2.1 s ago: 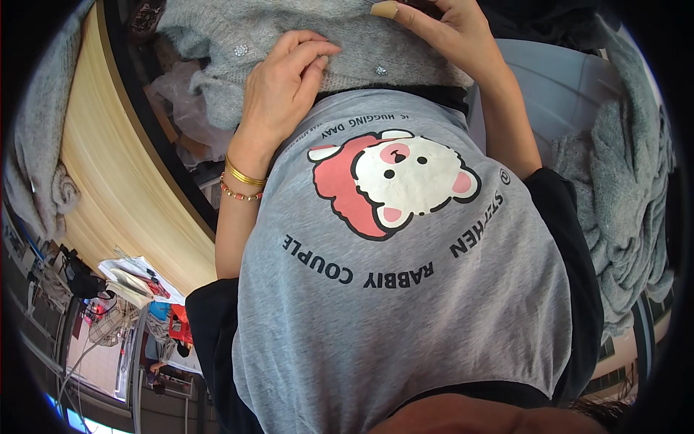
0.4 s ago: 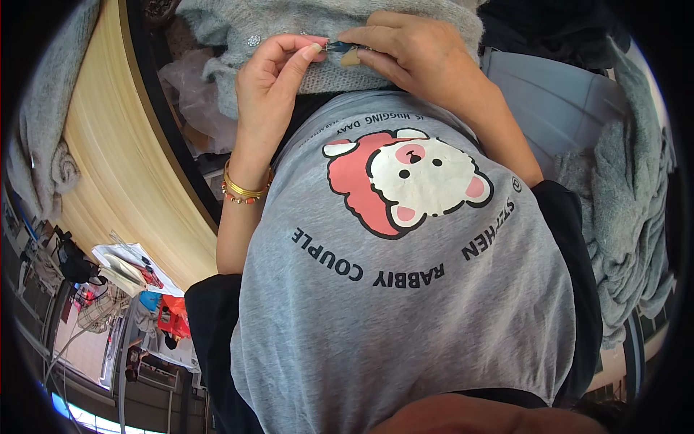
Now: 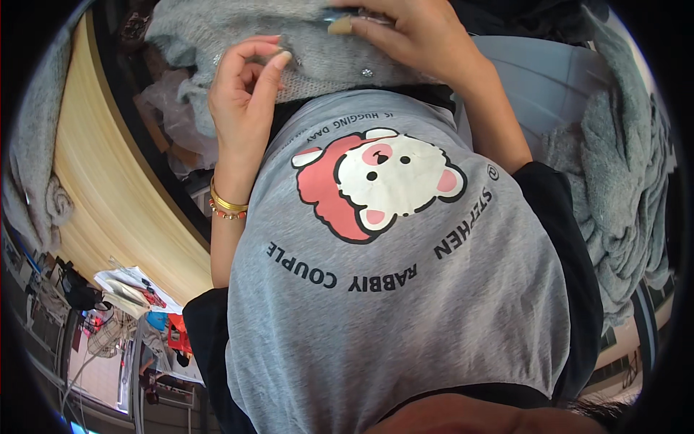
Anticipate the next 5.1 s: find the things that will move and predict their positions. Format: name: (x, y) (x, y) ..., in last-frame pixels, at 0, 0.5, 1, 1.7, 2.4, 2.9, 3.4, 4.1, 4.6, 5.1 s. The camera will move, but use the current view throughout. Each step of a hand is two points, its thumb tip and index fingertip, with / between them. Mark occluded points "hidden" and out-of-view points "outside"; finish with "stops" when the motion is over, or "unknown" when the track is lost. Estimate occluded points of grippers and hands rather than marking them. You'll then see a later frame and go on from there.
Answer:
grey knit cardigan with jeweled buttons: (309, 41) (299, 42) (299, 33) (297, 39) (297, 37) (300, 29) (301, 29) (304, 4) hidden hidden
dark thread snips: (352, 15) hidden hidden (398, 22) (402, 25) (400, 56) (384, 62) (410, 30) (308, 41) hidden
left hand: (282, 59)/(275, 51) (353, 77)/(356, 59) (352, 72)/(353, 54) (333, 65)/(334, 59) (345, 69)/(340, 63) (332, 50)/(337, 46) (338, 51)/(341, 47) (252, 40)/(193, 8) unknown
right hand: (348, 40)/(340, 23) outside outside (388, 34)/(385, 16) (394, 39)/(388, 22) (403, 68)/(384, 46) (393, 71)/(376, 52) (407, 39)/(392, 20) outside outside

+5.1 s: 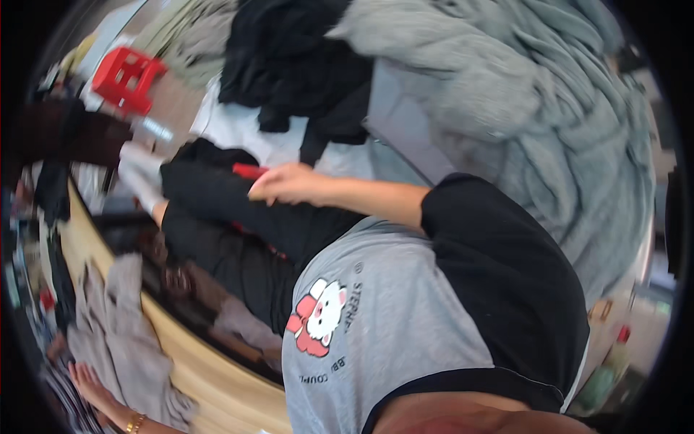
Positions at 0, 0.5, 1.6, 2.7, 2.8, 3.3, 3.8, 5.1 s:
grey knit cardigan with jeweled buttons: (455, 65) (455, 65) (303, 109) (315, 195) (316, 192) (263, 230) (285, 236) (247, 255)
left hand: (72, 370)/(67, 362) (516, 146)/(557, 87) (81, 231)/(93, 204) (283, 190)/(255, 168) (283, 181)/(261, 164) (91, 360)/(85, 343) (121, 321)/(112, 305) (170, 315)/(159, 296)
right hand: (256, 193)/(254, 195) (272, 230)/(275, 229) (310, 188)/(308, 190) (298, 140)/(285, 105) (307, 137)/(294, 101) (302, 97)/(295, 74) (342, 109)/(324, 92) (239, 249)/(207, 240)

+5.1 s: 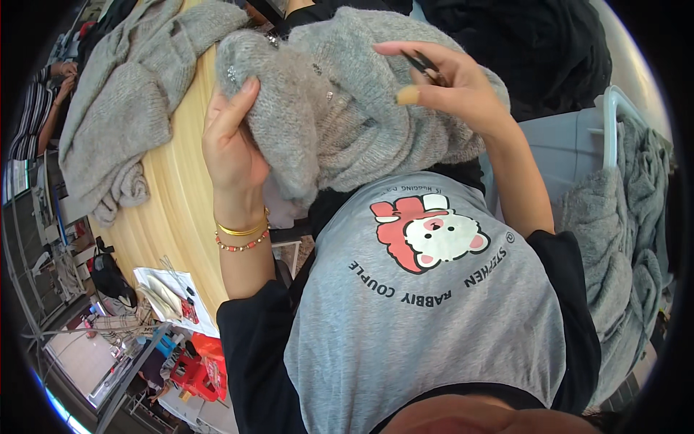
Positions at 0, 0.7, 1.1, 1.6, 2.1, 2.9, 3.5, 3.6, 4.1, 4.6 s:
grey knit cardigan with jeweled buttons: (352, 109) (305, 105) (355, 86) (361, 111) (349, 109) (373, 104) (365, 118) (364, 116) (382, 104) (386, 91)
dark thread snips: (425, 68) (338, 55) (467, 4) (484, 36) (484, 38) (476, 44) (478, 44) (480, 45) (473, 51) (444, 51)
left hand: (243, 83)/(250, 55) (142, 116)/(171, 57) (220, 120)/(209, 97) (281, 118)/(277, 104) (276, 116)/(277, 100) (354, 94)/(343, 83) (344, 102)/(329, 94) (346, 100)/(331, 93) (378, 73)/(369, 62) (379, 105)/(379, 69)
right hand: (406, 97)/(378, 56) (324, 86)/(316, 82) (436, 17)/(434, 15) (476, 48)/(474, 47) (474, 51)/(472, 46) (462, 60)/(460, 58) (472, 62)/(465, 58) (471, 61)/(465, 57) (461, 67)/(457, 62) (429, 66)/(423, 47)

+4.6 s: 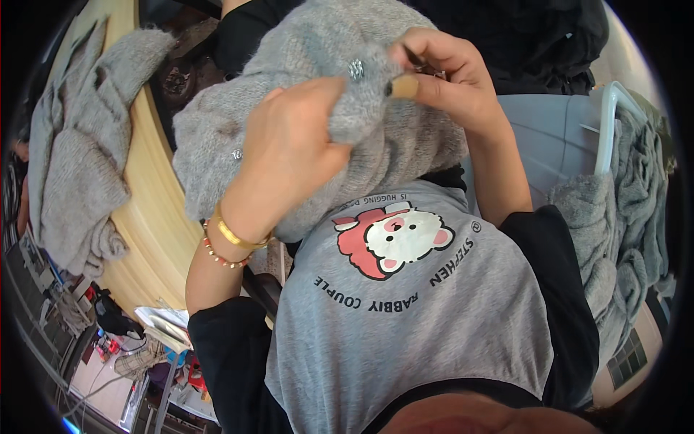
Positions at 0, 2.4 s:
grey knit cardigan with jeweled buttons: (347, 119) (453, 117)
left hand: (341, 133)/(336, 88) (367, 183)/(373, 150)
right hand: (400, 85)/(391, 58) (599, 90)/(588, 65)

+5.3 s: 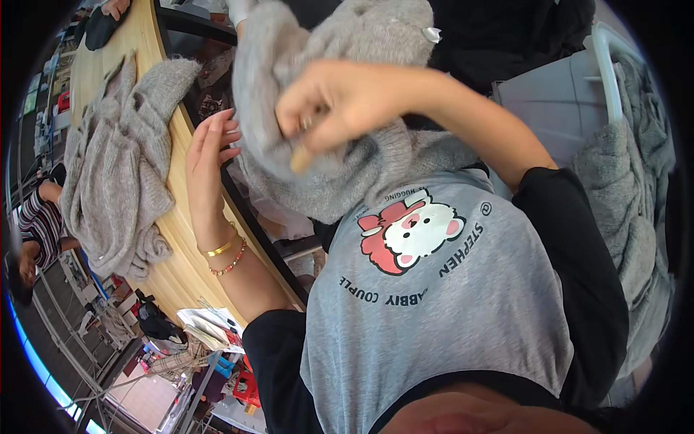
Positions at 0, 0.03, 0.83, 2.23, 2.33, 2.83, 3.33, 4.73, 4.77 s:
grey knit cardigan with jeweled buttons: (342, 119) (342, 120) (318, 134) (329, 144) (323, 143) (322, 138) (319, 136) (324, 152) (328, 151)
dark thread snips: (311, 119) (318, 143) hidden (304, 60) (304, 60) (299, 55) (293, 56) (321, 56) (325, 56)
left hand: (217, 120)/(233, 114) (226, 115)/(243, 111) (188, 197)/(188, 157) (267, 62)/(274, 64) (264, 63)/(271, 65) (256, 62)/(258, 62) (254, 63)/(260, 62) (243, 69)/(254, 71) (243, 72)/(256, 75)
right hand: (290, 138)/(301, 127) (304, 170)/(311, 157) (376, 138)/(351, 128) (299, 73)/(295, 63) (296, 74)/(290, 60) (299, 66)/(290, 58) (296, 64)/(288, 56) (322, 65)/(314, 60) (328, 66)/(319, 60)

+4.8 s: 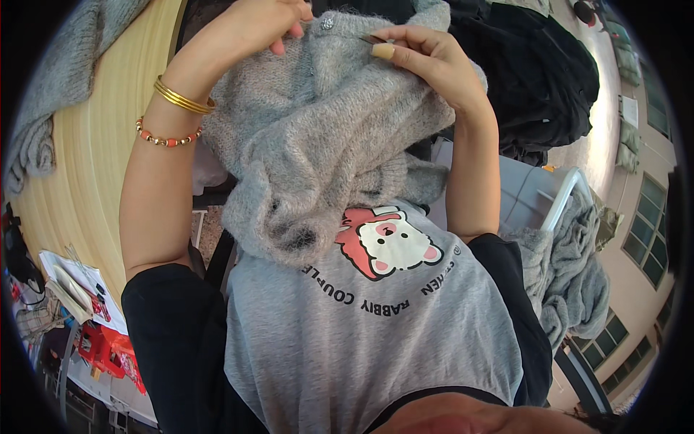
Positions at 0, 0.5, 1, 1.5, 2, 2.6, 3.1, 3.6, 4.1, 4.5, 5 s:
grey knit cardigan with jeweled buttons: (323, 130) (329, 130) (348, 126) (355, 126) (334, 131) (324, 134) (330, 131) (332, 131) (329, 130) (325, 134) (316, 133)
dark thread snips: (387, 41) (437, 33) (449, 36) hidden hidden hidden hidden (357, 52) (344, 53) (356, 51) (368, 43)
left hand: outside (369, 42)/(369, 45) (374, 10)/(378, 21) (353, 26)/(363, 30) (316, 54)/(334, 41) (304, 62)/(313, 47) (312, 29)/(313, 26) (286, 25)/(292, 19) (289, 29)/(298, 23) (275, 23)/(289, 16) (283, 2)/(292, 7)
right hand: (384, 52)/(374, 38) (421, 45)/(420, 18) (417, 32)/(419, 36) (446, 18)/(458, 39) (438, 20)/(448, 37) (439, 18)/(448, 34) (444, 16)/(449, 30) (358, 52)/(363, 15) (336, 67)/(328, 29) (337, 74)/(332, 37) (326, 71)/(326, 72)

